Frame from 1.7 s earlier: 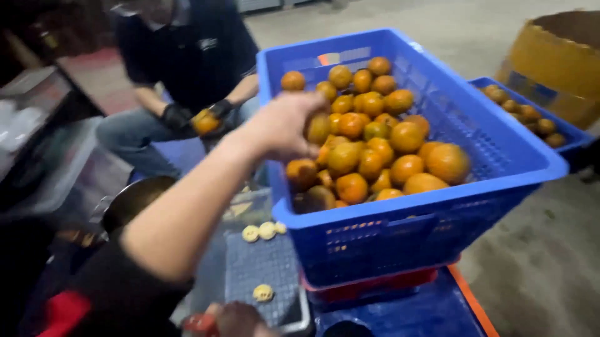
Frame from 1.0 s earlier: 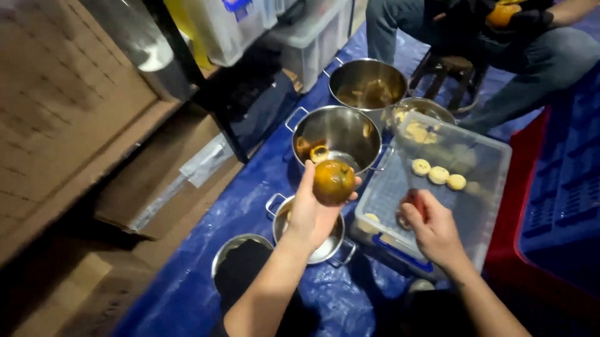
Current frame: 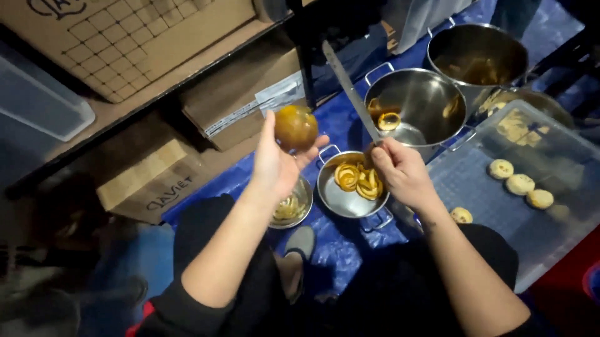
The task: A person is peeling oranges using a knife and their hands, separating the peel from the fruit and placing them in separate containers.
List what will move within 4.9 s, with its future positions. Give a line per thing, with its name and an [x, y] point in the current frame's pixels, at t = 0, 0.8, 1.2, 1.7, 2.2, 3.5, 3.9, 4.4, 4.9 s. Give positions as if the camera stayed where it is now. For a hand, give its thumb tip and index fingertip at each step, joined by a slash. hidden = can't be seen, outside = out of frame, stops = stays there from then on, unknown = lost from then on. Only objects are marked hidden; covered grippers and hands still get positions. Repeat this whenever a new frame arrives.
orange: [295, 129] [306, 134] [312, 135] [333, 144] [322, 149] [283, 183] [251, 181] [251, 191] [251, 194]
knife with red handle: [357, 101] [348, 132] [324, 154] [342, 168] [330, 173] [294, 185] [282, 182] [261, 187] [271, 183]
left hand: [271, 107]/[298, 121] [284, 112]/[308, 124] [289, 133]/[307, 130] [315, 138]/[332, 135] [309, 142]/[326, 139] [266, 156]/[285, 168] [240, 164]/[261, 175] [239, 170]/[260, 181] [242, 178]/[261, 186]
right hand: [369, 144]/[374, 164] [367, 163]/[375, 179] [343, 188]/[356, 198] [355, 197]/[372, 209] [350, 202]/[365, 206] [318, 204]/[336, 204] [300, 202]/[316, 199] [284, 200]/[299, 197] [286, 198]/[304, 200]

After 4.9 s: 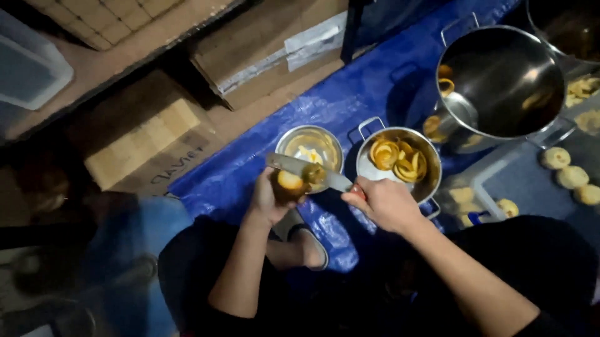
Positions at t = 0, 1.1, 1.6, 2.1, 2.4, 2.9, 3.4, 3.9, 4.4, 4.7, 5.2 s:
orange: [290, 183] [318, 201] [322, 228] [346, 179] [366, 160] [349, 161] [351, 169] [350, 173] [374, 193] [365, 190] [286, 177]
knife with red handle: [319, 175] hidden hidden hidden [402, 131] [358, 183] [358, 187] [380, 189] [369, 194] [379, 183] [344, 160]
left hand: [280, 163]/[301, 173] [308, 185]/[312, 195] [316, 216]/[325, 225] [328, 166]/[339, 162] [388, 181]/[355, 131] [376, 195]/[338, 139] [374, 203]/[349, 149] [377, 212]/[361, 156] [391, 229]/[384, 171] [392, 219]/[362, 160] [315, 195]/[285, 166]

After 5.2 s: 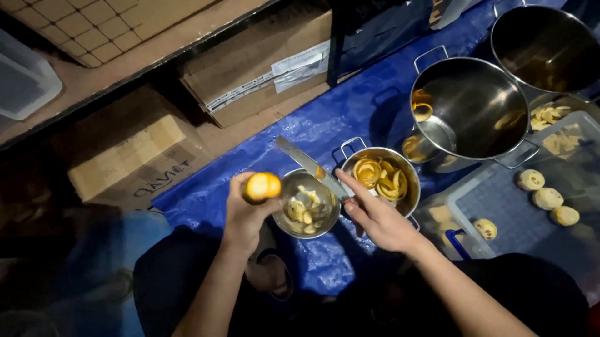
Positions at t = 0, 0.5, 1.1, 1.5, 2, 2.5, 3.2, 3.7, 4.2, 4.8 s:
orange: [262, 188] [314, 233] [294, 199] [302, 178] [305, 184] [284, 176] [302, 191] [302, 194] [291, 184] [297, 187]
knife with red handle: [318, 172] [332, 206] [351, 188] [319, 189] [307, 198] [318, 197] [316, 202] [315, 200] [331, 195] [339, 199]
left hand: [288, 206]/[261, 178] [309, 259]/[320, 218] [306, 221]/[298, 182] [325, 204]/[295, 161] [332, 210]/[295, 161] [314, 208]/[283, 159] [321, 223]/[304, 166] [325, 236]/[307, 165] [320, 217]/[306, 163] [324, 220]/[305, 170]
right hand: [351, 206]/[339, 177] [344, 233]/[342, 184] [378, 225]/[371, 188] [354, 225]/[356, 177] [342, 226]/[347, 183] [354, 224]/[358, 183] [358, 220]/[351, 180] [354, 221]/[345, 181] [365, 219]/[359, 175] [370, 221]/[365, 176]

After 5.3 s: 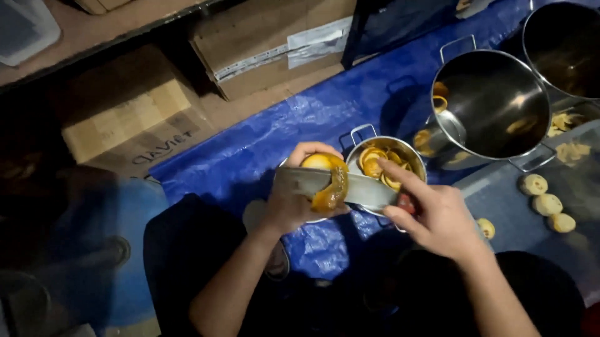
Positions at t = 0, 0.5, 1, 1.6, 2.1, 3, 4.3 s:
knife with red handle: [345, 188] [334, 187] [337, 186] [331, 182] [351, 180] [345, 181] [335, 186]
left hand: [351, 213]/[337, 153] [338, 208]/[329, 147] [348, 205]/[322, 151] [351, 206]/[327, 150] [347, 190]/[320, 143] [347, 200]/[318, 149] [345, 210]/[342, 150]
right hand: [384, 215]/[381, 167] [377, 213]/[374, 168] [372, 212]/[371, 167] [366, 211]/[366, 170] [379, 208]/[379, 164] [375, 208]/[375, 167] [373, 211]/[373, 170]

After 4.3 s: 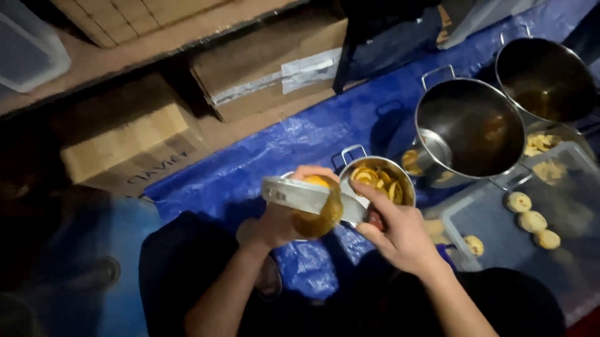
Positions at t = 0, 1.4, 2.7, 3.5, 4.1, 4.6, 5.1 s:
orange: [316, 198] [304, 190] [307, 190] [316, 202] [302, 189] [316, 198] [314, 195]
knife with red handle: [323, 202] [339, 202] [335, 199] [341, 203] [335, 203] [336, 205] [349, 206]
left hand: [331, 225]/[329, 168] [335, 215]/[321, 167] [330, 212]/[311, 161] [339, 222]/[329, 174] [312, 212]/[310, 159] [332, 211]/[327, 161] [330, 217]/[325, 163]
right hand: [360, 226]/[359, 187] [370, 225]/[370, 181] [371, 225]/[372, 178] [375, 226]/[369, 184] [370, 225]/[376, 180] [372, 225]/[370, 186] [380, 223]/[375, 186]

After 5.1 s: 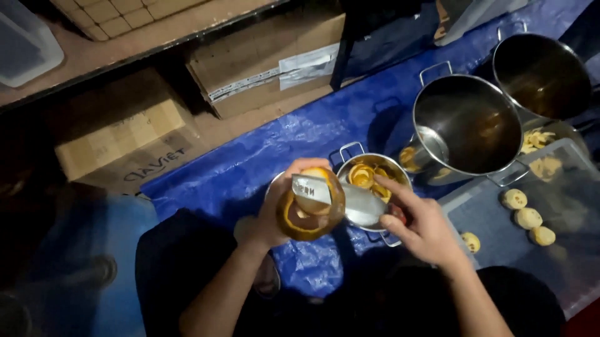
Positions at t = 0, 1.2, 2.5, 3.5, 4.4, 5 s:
orange: [314, 190] [306, 187] [317, 206] [312, 197] [326, 208] [335, 212]
knife with red handle: [349, 200] [348, 202] [348, 217] [370, 211] [377, 217] [371, 216]
left hand: [331, 211]/[325, 158] [322, 213]/[314, 159] [333, 240]/[336, 177] [333, 232]/[331, 180] [340, 240]/[345, 196] [344, 246]/[351, 197]
right hand: [380, 217]/[375, 180] [378, 224]/[377, 174] [378, 233]/[379, 178] [399, 233]/[415, 165] [406, 237]/[408, 176] [401, 234]/[401, 178]

